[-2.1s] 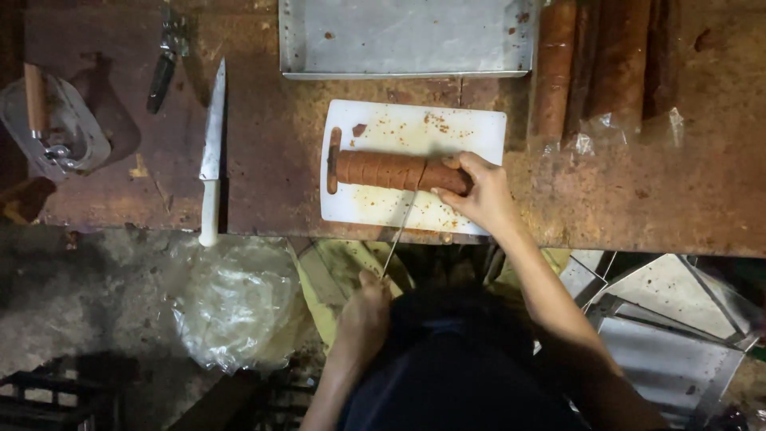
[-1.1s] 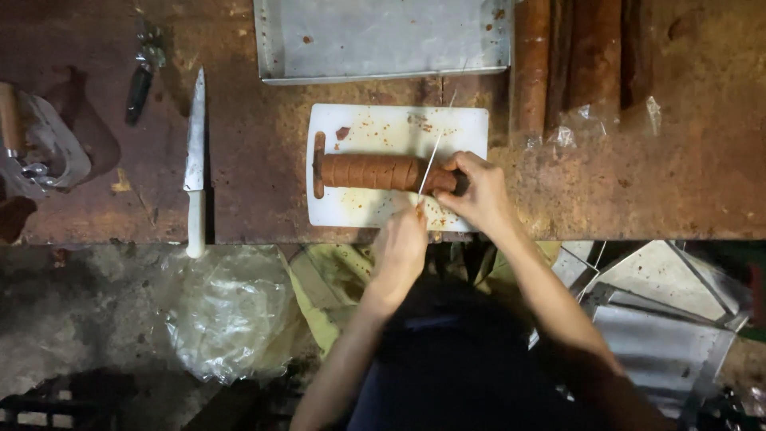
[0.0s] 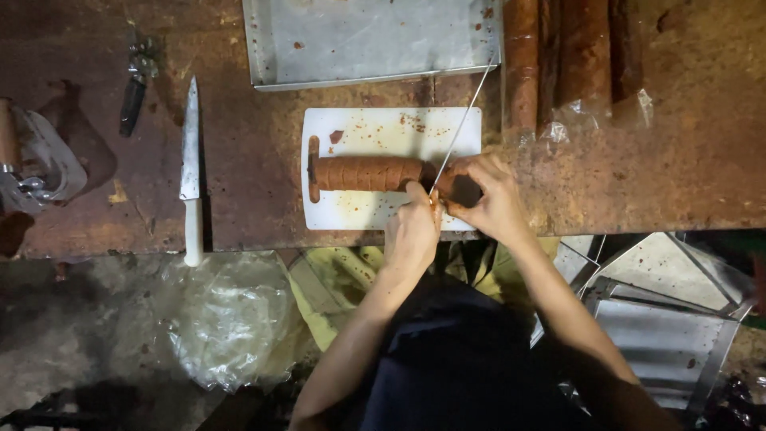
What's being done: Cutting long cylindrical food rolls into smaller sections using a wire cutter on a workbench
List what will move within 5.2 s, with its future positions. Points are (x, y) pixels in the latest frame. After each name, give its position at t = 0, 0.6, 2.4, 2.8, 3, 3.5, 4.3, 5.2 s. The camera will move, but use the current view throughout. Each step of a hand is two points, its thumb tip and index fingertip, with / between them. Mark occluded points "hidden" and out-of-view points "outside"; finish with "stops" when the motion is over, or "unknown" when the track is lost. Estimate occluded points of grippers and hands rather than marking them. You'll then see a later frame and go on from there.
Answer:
white-handled knife: (448, 156) (396, 251) (229, 177) (229, 177) (229, 177) (229, 177) (229, 177) (235, 184)
brown food roll: (385, 175) (388, 174) (428, 49) stops
brown food roll: hidden hidden outside outside (363, 117) (407, 175) (386, 169) (384, 179)
clear plastic wrapper: hidden hidden outside outside (350, 106) (346, 210) (208, 333) (216, 317)
left hand: (437, 197)/(423, 202) (390, 288)/(378, 289) (331, 148)/(336, 131) (328, 141)/(322, 123) (376, 139)/(366, 126) (339, 202)/(343, 183) (265, 384)/(260, 376) (274, 220)/(245, 208)
right hand: (448, 205)/(452, 177) (456, 204)/(463, 175) outside outside (369, 186)/(397, 122) (393, 186)/(406, 143) (384, 196)/(367, 137) (372, 202)/(362, 159)

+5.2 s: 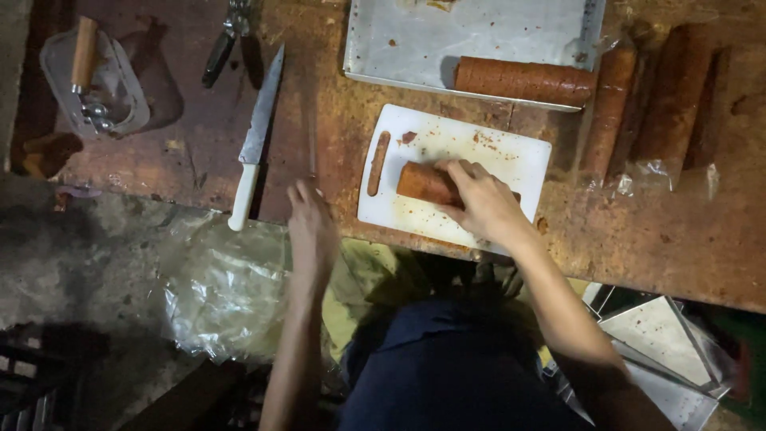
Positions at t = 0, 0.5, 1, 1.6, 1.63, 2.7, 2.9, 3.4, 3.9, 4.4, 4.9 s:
white-handled knife: (314, 162) (429, 135) (399, 224) (434, 149) (440, 140) (458, 146) (461, 146) (412, 254) (479, 156) (434, 240) (461, 195)
left hand: (336, 205)/(309, 186) (418, 189)/(406, 196) (401, 269)/(383, 258) (423, 211)/(410, 214) (427, 203)/(414, 207) (441, 207)/(427, 210) (445, 204)/(432, 210) (399, 303)/(380, 285) (454, 212)/(443, 217) (427, 272)/(417, 272) (446, 247)/(431, 252)
right hand: (439, 211)/(441, 168) (434, 206)/(437, 176) (435, 201)/(439, 176) (446, 207)/(453, 175) (446, 207)/(453, 175) (457, 211)/(465, 178) (453, 211)/(465, 180) (459, 216)/(472, 180) (472, 218)/(481, 184) (472, 216)/(482, 186) (484, 226)/(491, 193)

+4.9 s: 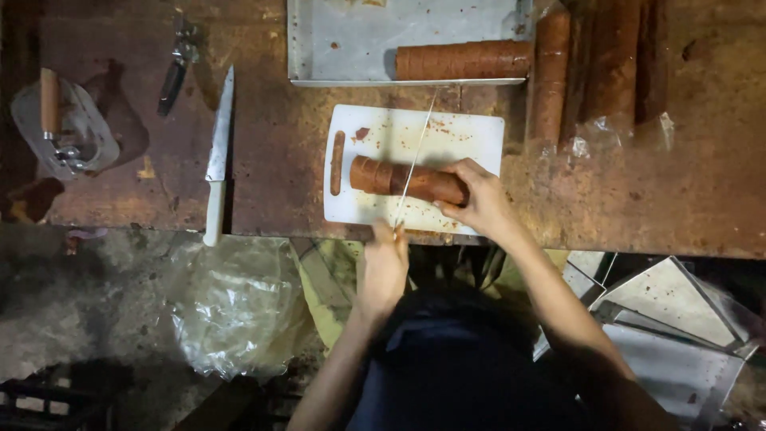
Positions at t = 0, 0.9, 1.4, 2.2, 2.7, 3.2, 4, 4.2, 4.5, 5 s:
white-handled knife: (408, 182) (397, 245) (453, 147) (426, 212) (459, 168) (413, 252) (476, 163) (476, 166) (440, 224) (389, 220)
left hand: (406, 236)/(394, 243) (389, 282)/(371, 268) (441, 202)/(425, 210) (421, 252)/(408, 256) (448, 212)/(433, 217) (413, 280)/(400, 283) (462, 208)/(447, 214) (457, 215)/(443, 220) (428, 260)/(410, 259) (394, 248)/(371, 249)
right hand: (439, 210)/(439, 176) (442, 207)/(449, 176) (449, 208)/(455, 184) (455, 213)/(463, 187) (456, 209)/(467, 190) (459, 209)/(472, 191) (466, 208)/(475, 188) (464, 208)/(473, 190) (460, 213)/(474, 198) (476, 219)/(488, 193)

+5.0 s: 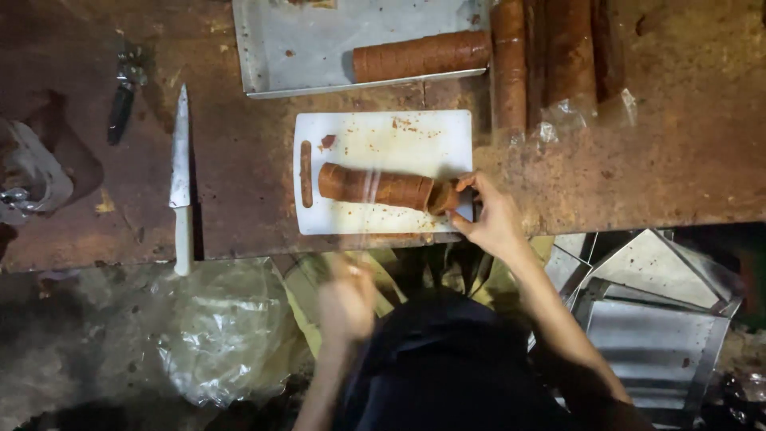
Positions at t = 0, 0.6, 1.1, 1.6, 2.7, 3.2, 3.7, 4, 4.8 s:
white-handled knife: (365, 227) (261, 193) (261, 193) (261, 193) (261, 193) (261, 193) (261, 193) (261, 193) (290, 201)
brown food roll: (388, 189) (379, 184) (417, 9) (427, 16) stops
brown food roll: hidden hidden hidden hidden (386, 175) (397, 140) (382, 164) (384, 171) (380, 171)
clear plastic wrapper: hidden hidden hidden hidden (380, 181) (251, 180) (212, 338) (220, 336) (220, 336)
left hand: (370, 258)/(348, 260) (358, 201)/(341, 157) (381, 22)/outside (357, 51)/(349, 27) (346, 166)/(357, 161) (178, 262)/(171, 234) (243, 387)/(234, 382) (254, 315)/(219, 303) (309, 236)/(282, 216)
right hand: (451, 218)/(460, 191) (417, 210)/(409, 168) (431, 6)/outside outside (365, 212)/(389, 162) (392, 166)/(386, 120) (368, 191)/(361, 134) (375, 200)/(358, 147) (357, 200)/(343, 156)

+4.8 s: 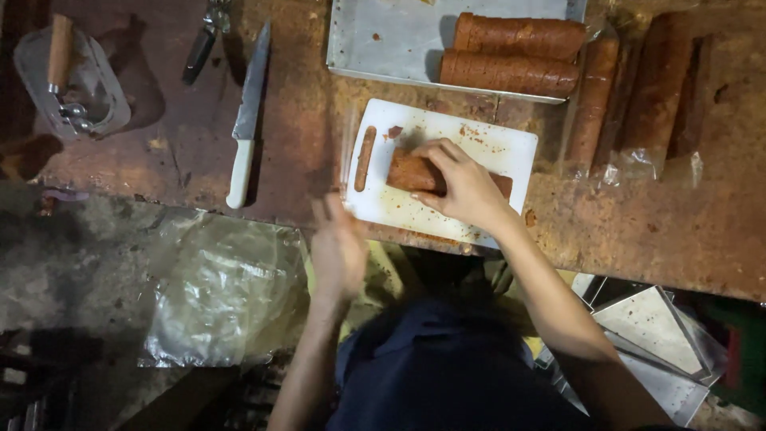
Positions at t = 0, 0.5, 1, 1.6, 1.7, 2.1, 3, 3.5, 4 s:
white-handled knife: (343, 186) (413, 141) (374, 249) (430, 145) (427, 141) (388, 247) (420, 208) (407, 230) (459, 145)
left hand: (359, 225)/(337, 199) (412, 185)/(398, 193) (376, 290)/(354, 283) (425, 194)/(407, 201) (424, 195)/(407, 210) (385, 288)/(368, 278) (424, 241)/(407, 253) (407, 272)/(390, 271) (452, 199)/(432, 207)
right hand: (416, 201)/(415, 156) (419, 200)/(427, 162) (421, 192)/(430, 159) (432, 198)/(444, 164) (431, 197)/(444, 166) (438, 197)/(448, 166) (448, 203)/(464, 171) (466, 211)/(473, 171) (461, 208)/(473, 178)

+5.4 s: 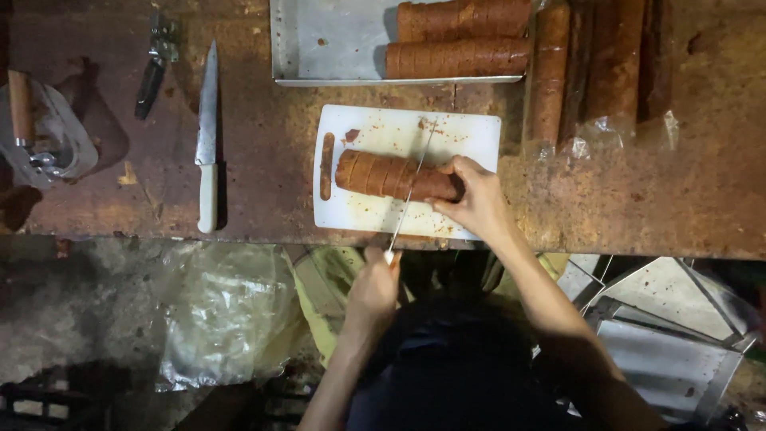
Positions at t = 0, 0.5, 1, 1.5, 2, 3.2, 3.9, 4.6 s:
white-handled knife: (402, 215) (415, 211) (422, 200) (422, 223) (441, 195) (450, 204) (288, 208) (293, 148)
brown food roll: (401, 177) (404, 179) (404, 178) (408, 179) (406, 178) (409, 177) (406, 179) (405, 79)
left hand: (402, 256)/(387, 264) (416, 251)/(397, 256) (416, 245)/(400, 255) (419, 266)/(400, 257) (436, 228)/(419, 234) (437, 251)/(419, 254) (318, 230)/(293, 234) (398, 104)/(385, 48)
right hand: (435, 207)/(444, 177) (444, 211)/(453, 178) (443, 207)/(455, 181) (453, 213)/(463, 181) (452, 210)/(462, 188) (460, 216)/(473, 193) (455, 218)/(459, 172) (460, 121)/(456, 65)

